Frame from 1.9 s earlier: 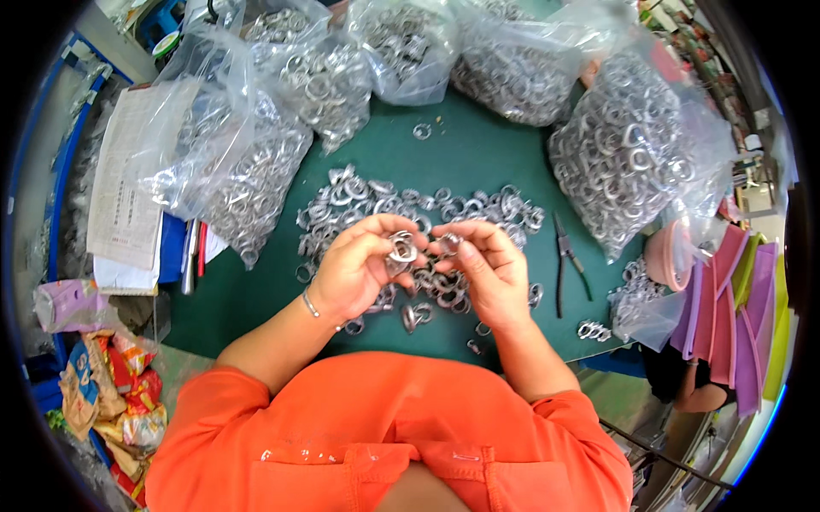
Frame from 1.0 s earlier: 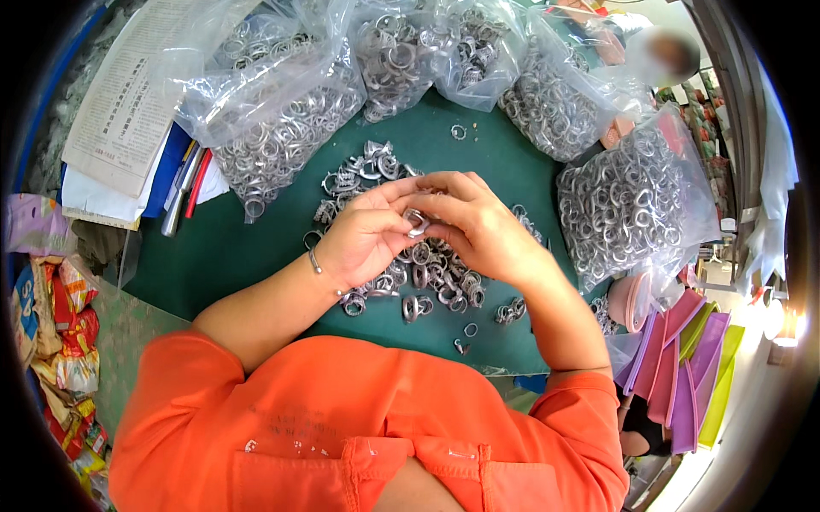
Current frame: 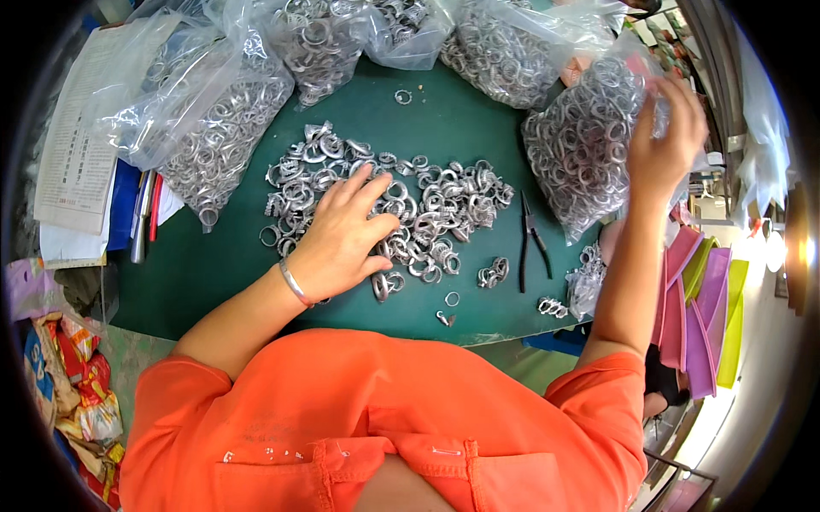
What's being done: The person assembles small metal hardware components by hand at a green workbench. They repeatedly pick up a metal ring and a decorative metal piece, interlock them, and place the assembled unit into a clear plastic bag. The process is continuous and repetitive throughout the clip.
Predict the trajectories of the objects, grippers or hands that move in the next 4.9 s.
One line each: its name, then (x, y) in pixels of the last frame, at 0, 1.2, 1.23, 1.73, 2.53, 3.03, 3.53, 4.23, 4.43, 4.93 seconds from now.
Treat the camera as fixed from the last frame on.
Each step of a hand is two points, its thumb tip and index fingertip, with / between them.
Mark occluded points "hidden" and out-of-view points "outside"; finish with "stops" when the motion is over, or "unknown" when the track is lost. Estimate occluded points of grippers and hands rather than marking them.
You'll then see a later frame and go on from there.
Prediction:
ridged silver ring cluster: hidden hidden hidden hidden (414, 220) (412, 221) (432, 235) (427, 228) (426, 221) (414, 232)
left hand: (384, 266)/(397, 228) (385, 256)/(388, 233) (384, 256)/(387, 234) (404, 274)/(400, 243) (410, 226)/(416, 205) (403, 223)/(412, 199) (415, 242)/(424, 224) (411, 222)/(417, 207) (414, 229)/(418, 214) (395, 237)/(401, 219)
right hand: (640, 105)/(648, 89) (470, 208)/(474, 193) (467, 211)/(470, 195) (430, 271)/(436, 253) (414, 239)/(422, 213) (418, 241)/(427, 217) (445, 229)/(443, 218) (430, 235)/(436, 216) (428, 238)/(435, 207) (421, 250)/(425, 233)

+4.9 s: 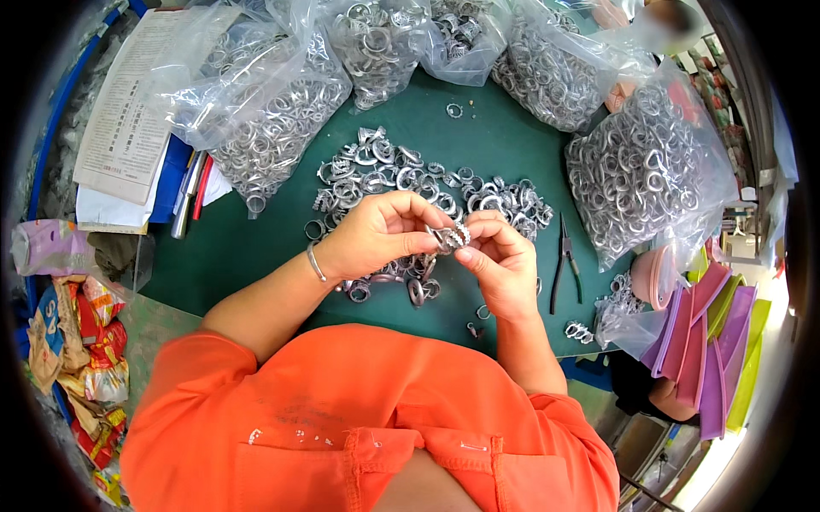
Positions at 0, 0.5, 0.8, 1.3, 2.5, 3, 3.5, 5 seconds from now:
ridged silver ring cluster: (451, 237) (445, 240) (449, 252) (446, 249) (444, 233) (438, 241) hidden (415, 199)
left hand: (433, 240)/(440, 223) (431, 248)/(433, 229) (435, 259)/(437, 240) (432, 258)/(433, 244) (433, 247)/(434, 233) (432, 252)/(443, 227) (426, 253)/(436, 236) (415, 214)/(412, 205)
right hand: (456, 255)/(462, 238) (455, 255)/(459, 252) (462, 265)/(465, 261) (463, 258)/(462, 254) (448, 248)/(452, 222) (451, 262)/(451, 237) (478, 182)/(474, 171) (489, 175)/(497, 174)

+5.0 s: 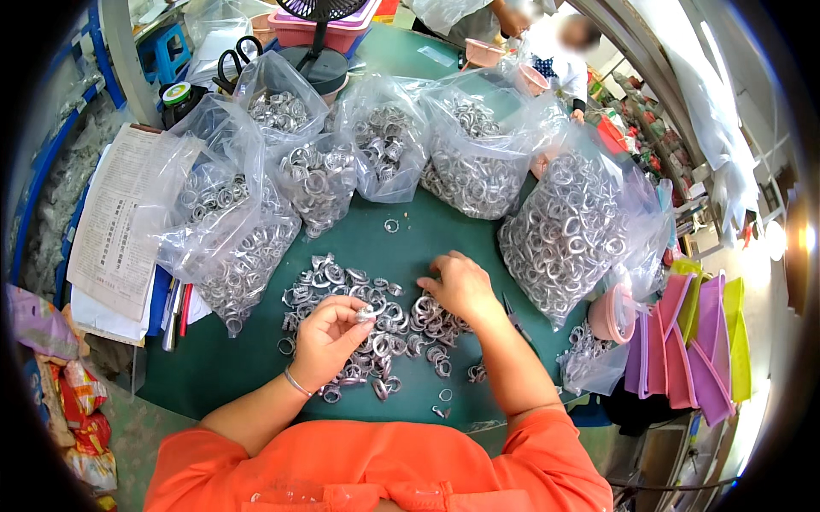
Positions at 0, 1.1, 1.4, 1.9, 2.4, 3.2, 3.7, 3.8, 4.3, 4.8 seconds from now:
ridged silver ring cluster: (365, 314) (343, 304) (319, 296) (319, 299) (342, 303) hidden hidden hidden hidden hidden
small decorative silver ring: hidden (437, 272) (381, 280) (387, 289) stops
interlocked silver rings: hidden hidden hidden hidden hidden hidden (384, 298) (377, 303) (384, 316) (383, 328)
left hand: (367, 327)/(363, 319) (341, 308)/(345, 291) (324, 295)/(329, 282) (331, 298)/(335, 286) (328, 298)/(325, 269) (378, 343)/(372, 333) (382, 336)/(363, 298) (384, 334)/(367, 299) (378, 334)/(368, 322) (383, 341)/(377, 329)
right hand: (429, 278)/(436, 275) (440, 268)/(424, 255) (383, 283)/(386, 274) (394, 234)/(395, 222) (349, 317)/(340, 288) (382, 262)/(370, 243) (396, 300)/(387, 285) (390, 311)/(379, 293) (394, 317)/(386, 300) (390, 326)/(389, 311)

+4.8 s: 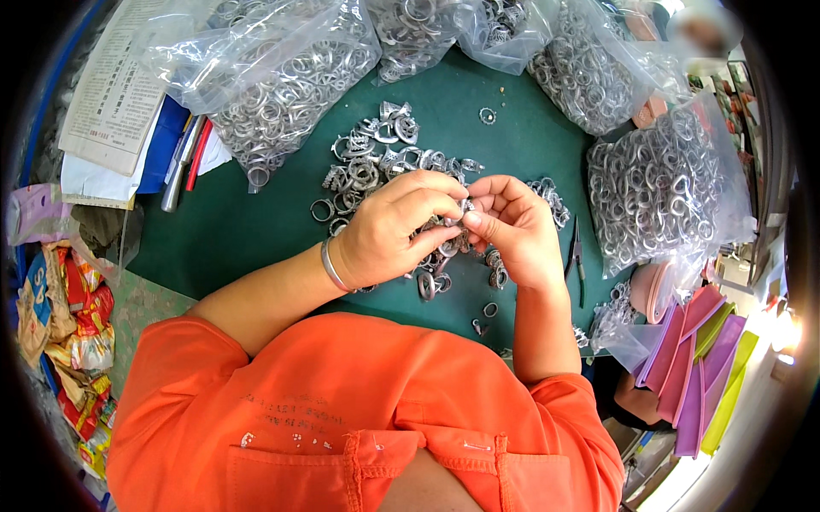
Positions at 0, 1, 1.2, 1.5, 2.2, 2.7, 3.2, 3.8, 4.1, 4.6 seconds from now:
interlocked silver rings: (459, 212) (456, 206) (456, 204) (455, 207) (458, 216) (454, 209) (436, 211) (442, 209) (442, 221) (431, 202)
left hand: (454, 230)/(456, 213) (452, 227)/(461, 184) (451, 225)/(459, 180) (448, 227)/(459, 183) (447, 223)/(449, 206) (446, 221)/(448, 211) (434, 198)/(438, 192) (439, 198)/(441, 202) (442, 206)/(434, 217) (436, 212)/(420, 205)
right hand: (465, 213)/(467, 193) (467, 223)/(468, 212) (465, 225)/(468, 212) (463, 223)/(465, 217) (459, 231)/(476, 204) (462, 222)/(471, 217) (440, 245)/(463, 221) (452, 230)/(464, 219) (449, 238)/(460, 230) (479, 192)/(480, 180)

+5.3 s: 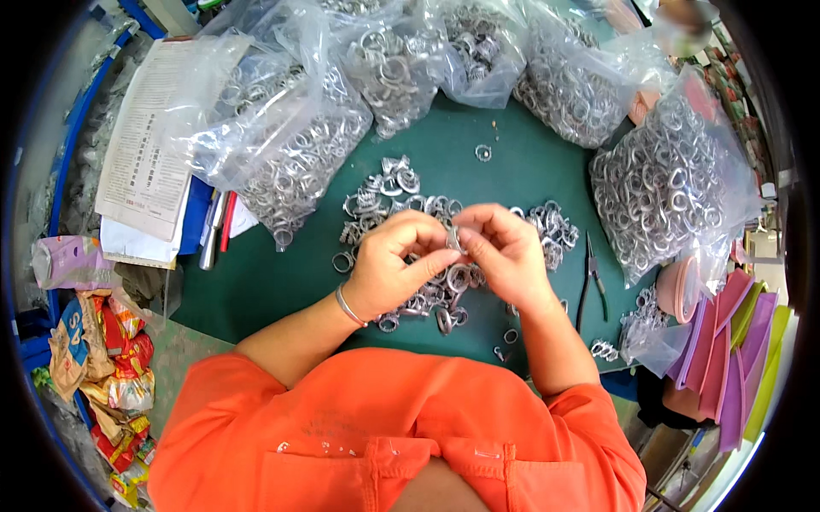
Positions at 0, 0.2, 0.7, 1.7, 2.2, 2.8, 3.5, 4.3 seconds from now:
interlocked silver rings: (454, 239) (449, 236) (423, 123) (409, 158) (424, 171) (427, 179) stops
left hand: (447, 258)/(443, 244) (450, 252)/(439, 246) (425, 136)/(413, 102) (417, 138)/(425, 152) (439, 195)/(446, 163) (390, 195)/(396, 178) (413, 198)/(420, 191) (445, 262)/(450, 235)
right hand: (462, 232)/(454, 220) (467, 235)/(464, 220) (480, 261)/(479, 250) (470, 265)/(479, 249) (469, 265)/(479, 248) (469, 265)/(479, 248) (509, 252)/(512, 264) (485, 240)/(487, 239)

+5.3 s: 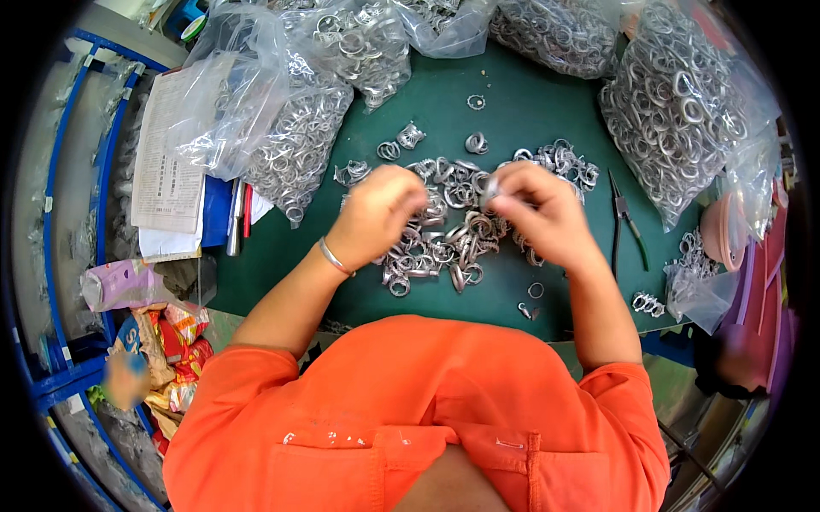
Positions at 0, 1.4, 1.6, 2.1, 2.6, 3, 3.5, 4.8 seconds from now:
tangled silver ring pieces: hidden (442, 192) (438, 169) hidden hidden hidden hidden hidden
thick silver ring cluster: hidden (478, 228) (484, 224) (436, 161) (443, 193) (458, 206) hidden hidden
linked silver rings: hidden hidden (490, 254) (487, 251) (494, 225) (494, 222) hidden hidden
left hand: (420, 203)/(419, 189) (432, 203)/(429, 189) (445, 197)/(432, 170) (418, 185)/(426, 158) (427, 184)/(428, 178) (438, 207)/(442, 192) (424, 227)/(426, 206) (463, 223)/(475, 177)
right hand: (500, 200)/(504, 197) (496, 230)/(493, 224) (503, 220)/(499, 223) (499, 251)/(497, 242) (480, 232)/(484, 199) (473, 221)/(481, 189) unknown

